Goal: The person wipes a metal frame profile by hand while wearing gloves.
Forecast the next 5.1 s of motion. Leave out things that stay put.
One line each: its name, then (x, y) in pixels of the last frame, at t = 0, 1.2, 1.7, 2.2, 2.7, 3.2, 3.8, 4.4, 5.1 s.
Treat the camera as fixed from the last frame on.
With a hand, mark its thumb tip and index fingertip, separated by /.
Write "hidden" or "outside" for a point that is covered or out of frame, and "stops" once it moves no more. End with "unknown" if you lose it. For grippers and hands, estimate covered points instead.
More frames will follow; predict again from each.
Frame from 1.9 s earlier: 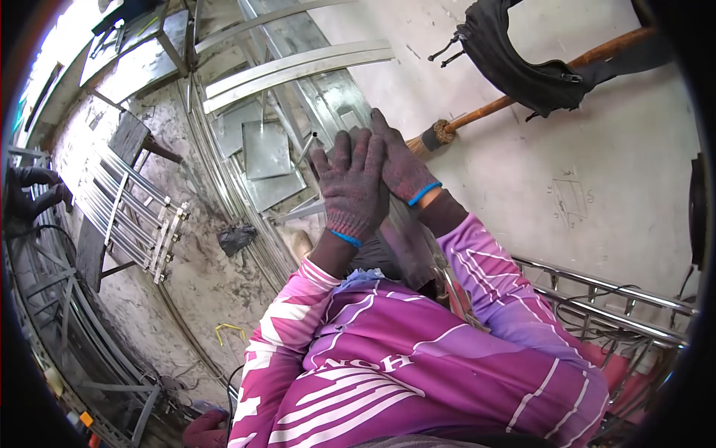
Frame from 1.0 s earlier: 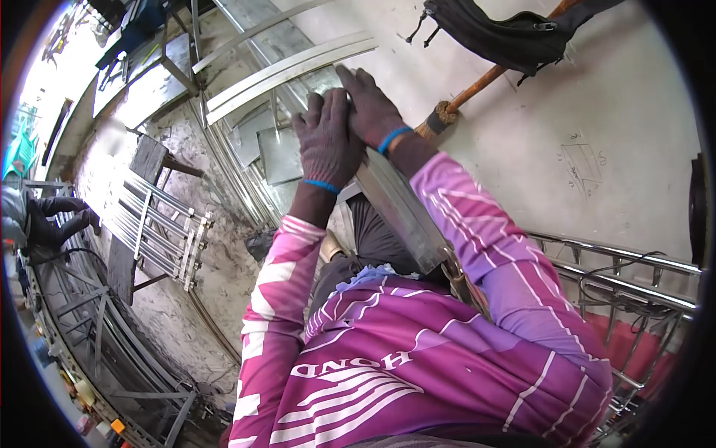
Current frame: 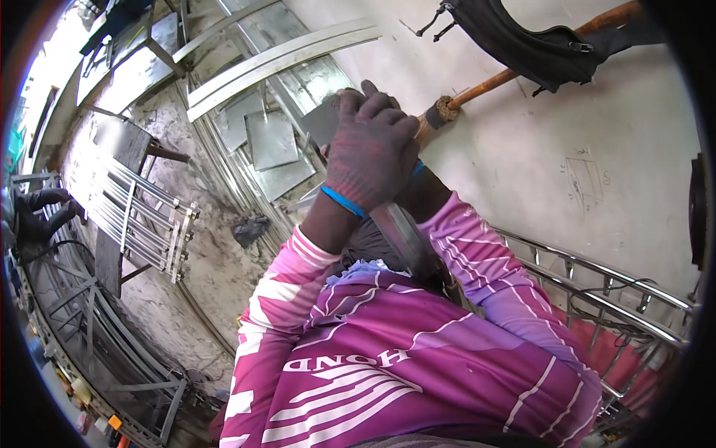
dark gray sandpaper sheet: (331, 121) (341, 137) (348, 150) (378, 187) (334, 135) (328, 126) (332, 131) (372, 187) (409, 223)
left hand: (411, 146)/(409, 128) (414, 162)/(421, 142) (423, 172)/(429, 151) (450, 223)/(453, 202) (418, 167)/(417, 145) (411, 144)/(408, 132) (412, 155)/(414, 142) (433, 222)/(442, 199) (405, 206)/(406, 166)

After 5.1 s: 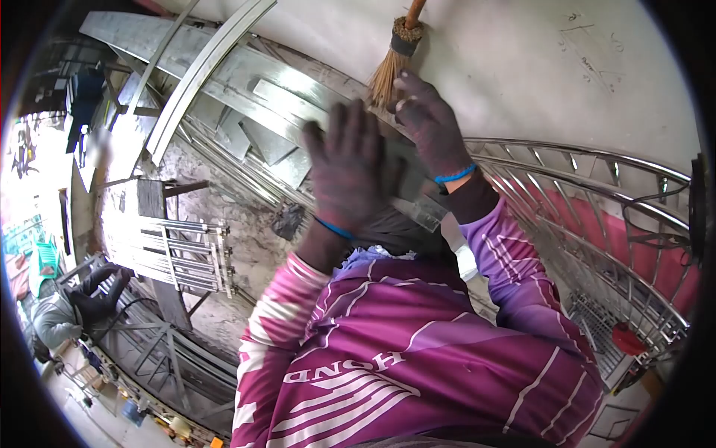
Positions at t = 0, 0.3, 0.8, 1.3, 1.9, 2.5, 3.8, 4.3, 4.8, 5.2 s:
dark gray sandpaper sheet: (392, 170) (319, 116) (317, 112) (312, 112) (341, 141) (295, 111) (352, 152) (338, 137) (349, 144) (318, 120)
left hand: (381, 153)/(361, 110) (319, 110)/(301, 69) (325, 112)/(306, 75) (316, 106)/(293, 90) (325, 122)/(295, 93) (298, 110)/(270, 82) (344, 138)/(329, 104) (334, 123)/(302, 92) (346, 127)/(310, 92) (328, 107)/(282, 76)
right hand: (401, 108)/(400, 76) (412, 97)/(402, 78) (413, 98)/(400, 82) (402, 109)/(387, 89) (390, 116)/(382, 93) (389, 121)/(378, 96) (392, 120)/(379, 99) (391, 120)/(381, 102) (391, 126)/(378, 104) (393, 126)/(381, 104)

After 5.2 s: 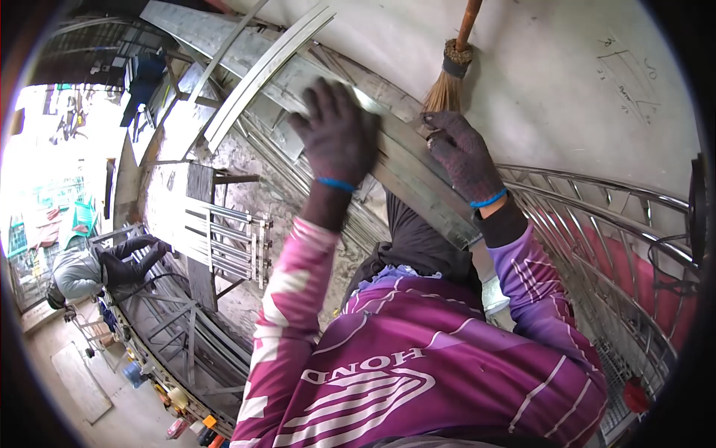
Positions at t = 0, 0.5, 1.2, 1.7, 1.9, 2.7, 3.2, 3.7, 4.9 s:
dark gray sandpaper sheet: (367, 130) (346, 118) (385, 148) (382, 146) (438, 205) (374, 140) (414, 179) (422, 191) (434, 199)
left hand: (378, 120)/(337, 87) (358, 107)/(324, 78) (386, 130)/(351, 99) (386, 131)/(353, 102) (433, 182)/(413, 148) (379, 129)/(350, 101) (413, 158)/(384, 131) (413, 164)/(385, 139) (434, 188)/(401, 140)
right hand: (434, 143)/(426, 122) (443, 142)/(440, 116) (431, 165)/(419, 142) (439, 157)/(428, 138) (449, 157)/(439, 139) (449, 164)/(434, 146) (448, 165)/(438, 145) (448, 164)/(440, 143) (421, 163)/(394, 132)

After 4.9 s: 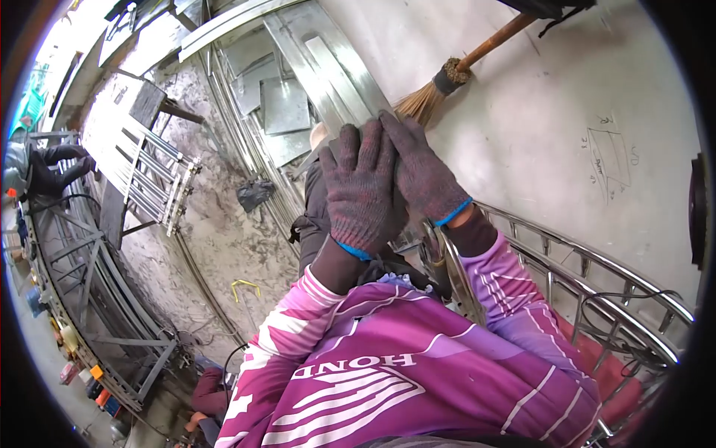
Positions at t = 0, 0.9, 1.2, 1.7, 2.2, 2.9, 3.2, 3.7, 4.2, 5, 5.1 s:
dark gray sandpaper sheet: (392, 190) (364, 131) (345, 97) (350, 113) (335, 92) (337, 92) (341, 103) (333, 92) (337, 119) (316, 86) (322, 109)
left hand: (393, 180)/(383, 119) (366, 119)/(349, 69) (348, 88)/(325, 45) (359, 100)/(332, 48) (351, 90)/(322, 38) (353, 83)/(325, 37) (355, 91)/(327, 43) (349, 81)/(318, 35) (352, 99)/(317, 54) (331, 93)/(283, 57) (316, 99)/(267, 77)
right hand: (390, 151)/(378, 109) (362, 104)/(350, 82) (345, 76)/(336, 61) (340, 84)/(325, 55) (322, 60)/(317, 28) (332, 57)/(324, 28) (333, 65)/(323, 31) (322, 62)/(313, 36) (333, 77)/(328, 44) (332, 83)/(349, 31) (342, 99)/(356, 47)

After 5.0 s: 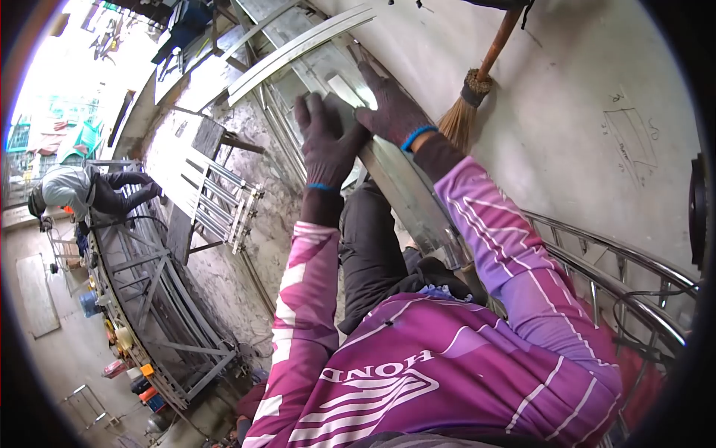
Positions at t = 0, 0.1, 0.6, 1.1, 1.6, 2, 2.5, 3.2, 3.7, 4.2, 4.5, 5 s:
dark gray sandpaper sheet: (343, 116) (352, 136) (361, 142) hidden hidden hidden hidden (349, 114) (352, 119) (349, 119) (340, 108) (342, 116)
left hand: (356, 121)/(312, 96) (345, 128)/(304, 113) (349, 116)/(338, 94) (374, 50)/(374, 44) (359, 45)/(364, 38) (369, 51)/(370, 47) (381, 55)/(378, 48) (388, 77)/(388, 71) (389, 85)/(390, 76) (392, 84)/(392, 75) (382, 69)/(382, 65) (383, 76)/(383, 71)
right hand: (357, 113)/(363, 64) (367, 125)/(372, 78) (375, 151)/(361, 119) (352, 121)/(352, 100) (352, 118)/(351, 95) (361, 120)/(358, 106) (374, 130)/(367, 103) (375, 139)/(359, 111) (375, 139)/(363, 122) (373, 141)/(360, 118) (378, 142)/(364, 114) (375, 154)/(361, 121)

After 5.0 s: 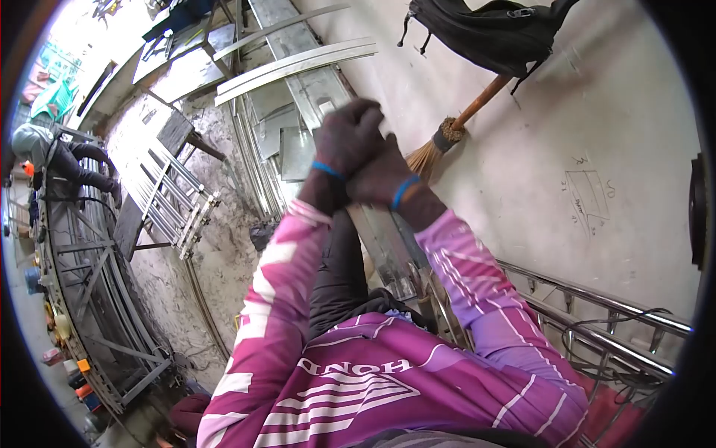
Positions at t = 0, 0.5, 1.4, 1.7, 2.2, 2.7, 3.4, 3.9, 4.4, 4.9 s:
dark gray sandpaper sheet: (328, 142) (323, 139) (333, 143) (336, 144) (330, 138) (345, 170) (369, 208) (347, 162) (356, 187) (365, 214)
left hand: (377, 113)/(376, 108) (370, 107)/(369, 102) (372, 89)/(370, 86) (387, 127)/(385, 118) (379, 122)/(377, 112) (393, 157)/(394, 143) (425, 203)/(423, 187) (401, 147)/(399, 137) (369, 91)/(369, 88) (424, 212)/(426, 204)
right hand: (351, 184)/(342, 150) (349, 183)/(338, 143) (343, 155)/(339, 135) (349, 174)/(343, 146) (345, 176)/(342, 147) (355, 208)/(353, 169) (369, 228)/(365, 188) (362, 205)/(358, 171) (338, 164)/(338, 131) (369, 261)/(371, 218)

